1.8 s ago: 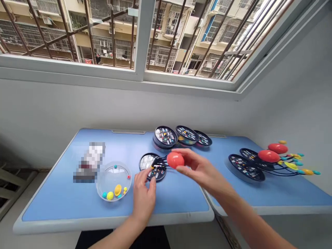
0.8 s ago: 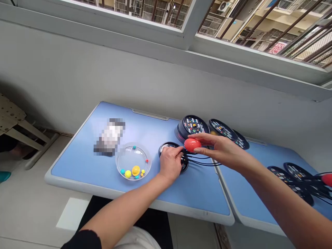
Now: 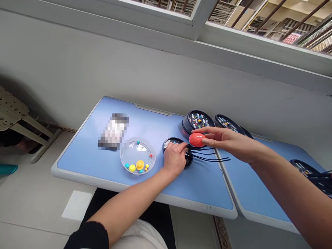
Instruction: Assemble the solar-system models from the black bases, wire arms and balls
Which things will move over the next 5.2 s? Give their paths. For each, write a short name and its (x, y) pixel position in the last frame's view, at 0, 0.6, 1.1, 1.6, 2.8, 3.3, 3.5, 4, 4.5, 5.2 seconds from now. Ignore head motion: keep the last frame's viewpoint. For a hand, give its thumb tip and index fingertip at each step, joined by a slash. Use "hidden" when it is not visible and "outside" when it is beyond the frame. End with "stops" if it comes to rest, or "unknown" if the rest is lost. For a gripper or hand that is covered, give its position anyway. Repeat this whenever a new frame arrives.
large yellow planet ball: (132, 168) (132, 168) (132, 168) (132, 168) (132, 168) (132, 168) (132, 168) (132, 168) (132, 167) (205, 174)
left hand: (185, 148)/(190, 148) (185, 148)/(190, 148) (185, 147)/(190, 151) (185, 146)/(190, 149) (177, 159)/(181, 146) (135, 198)/(142, 198) (119, 177)/(125, 171) (129, 155)/(133, 157) (127, 169)/(131, 163) (150, 176)/(158, 174)
right hand: (199, 139)/(191, 135) (194, 145)/(191, 137) (195, 146)/(191, 141) (195, 145)/(189, 141) (227, 161)/(219, 152) (188, 167)/(183, 164) (187, 164)/(181, 163) (166, 161)/(160, 164) (138, 164)/(138, 168) (203, 174)/(202, 173)

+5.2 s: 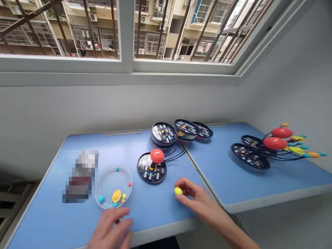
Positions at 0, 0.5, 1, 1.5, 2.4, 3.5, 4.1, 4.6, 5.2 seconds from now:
black base with wire arms: (151, 168) (151, 168) (154, 168) (152, 168) (138, 161) stops
large yellow planet ball: (178, 191) (184, 165) (194, 195) (203, 195) (180, 164) (176, 170) (174, 168) (177, 170) (177, 170)
left hand: (124, 223)/(131, 217) (165, 196)/(169, 184) (173, 193)/(179, 180) (191, 193)/(196, 188) (175, 171)/(181, 169) (176, 172)/(182, 174) (174, 170)/(180, 168) (167, 199)/(175, 190) outside
right hand: (177, 192)/(177, 189) (184, 166)/(179, 151) (194, 197)/(184, 180) (205, 197)/(203, 192) (180, 166)/(177, 163) (176, 172)/(173, 170) (174, 171)/(169, 166) (185, 188)/(183, 182) (125, 197)/(120, 204)

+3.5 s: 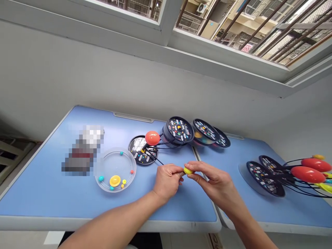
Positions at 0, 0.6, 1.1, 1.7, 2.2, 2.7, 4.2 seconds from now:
orange ringed planet ball: (115, 181) (115, 181) (115, 181) (115, 181) (125, 169) (198, 156) (194, 146)
left hand: (185, 172)/(193, 176) (184, 169)/(191, 169) (171, 197)/(181, 190) (117, 243)/(134, 247) unknown
right hand: (188, 173)/(184, 170) (187, 171)/(182, 164) (196, 192)/(192, 184) (127, 183)/(121, 189) (127, 170)/(123, 172) (194, 160)/(198, 154) (197, 148)/(195, 144)

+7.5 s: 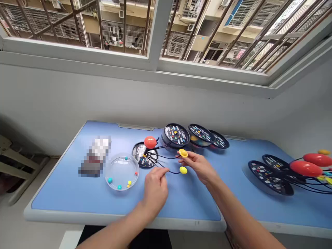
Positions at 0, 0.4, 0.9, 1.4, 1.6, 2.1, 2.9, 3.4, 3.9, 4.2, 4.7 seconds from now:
black base with wire arms: (145, 155) (146, 156) (154, 164) stops
orange ringed planet ball: (183, 153) (186, 157) (199, 170) stops
teal planet ball: (109, 180) (109, 180) (109, 180) (109, 180) (110, 179) (140, 164) (199, 153) (192, 155) (191, 156) (188, 157) (187, 161)
left hand: (163, 174)/(172, 168) (154, 188)/(166, 185) (113, 191)/(121, 183) (93, 194)/(98, 188) (93, 195)/(97, 189) (95, 195)/(100, 189) (178, 171)/(183, 164) (182, 163)/(184, 156) (184, 161)/(188, 165) (184, 162)/(187, 165) (183, 164)/(188, 169)
right hand: (180, 156)/(177, 154) (174, 162)/(172, 163) (193, 180)/(193, 172) (144, 190)/(138, 193) (118, 179)/(115, 182) (141, 167)/(144, 172) (199, 153)/(196, 151) (193, 155)/(190, 154) (192, 156)/(188, 155) (189, 159)/(188, 155) (186, 163)/(189, 161)

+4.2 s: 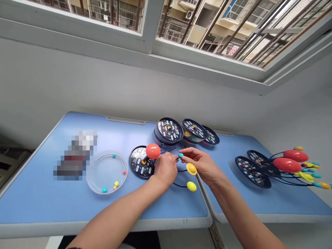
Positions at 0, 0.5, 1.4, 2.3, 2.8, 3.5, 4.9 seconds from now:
teal planet ball: (104, 190) (104, 190) (104, 190) (104, 190) (104, 190) (104, 190) (113, 188)
left hand: (175, 159)/(178, 162) (174, 162)/(178, 166) (176, 161)/(179, 165) (175, 163)/(179, 168) (175, 163)/(179, 168) (148, 212)/(162, 211) (79, 209)/(86, 200)
right hand: (181, 157)/(180, 153) (178, 162)/(180, 159) (181, 158)/(179, 154) (179, 163)/(181, 161) (177, 162)/(178, 161) (196, 177)/(193, 170) (116, 188)/(112, 192)

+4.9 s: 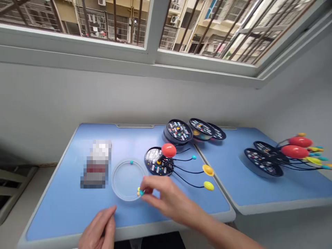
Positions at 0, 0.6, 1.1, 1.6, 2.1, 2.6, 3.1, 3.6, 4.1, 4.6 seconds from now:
teal planet ball: (142, 193) (131, 184) stops
small yellow planet ball: (139, 189) (139, 189) (140, 183) (210, 145) (199, 146) (191, 146) (192, 148) (192, 149) stops
left hand: (112, 217)/(116, 208) (108, 221)/(116, 210) (106, 222)/(114, 211) unknown
right hand: (145, 192)/(144, 196) (139, 180)/(138, 189) (141, 181)/(141, 189) (211, 146)/(210, 143) (202, 147)/(199, 144) (194, 145)/(191, 144) (192, 148)/(190, 147) (192, 150)/(190, 149) (191, 150)/(191, 149) (191, 150)/(190, 152)

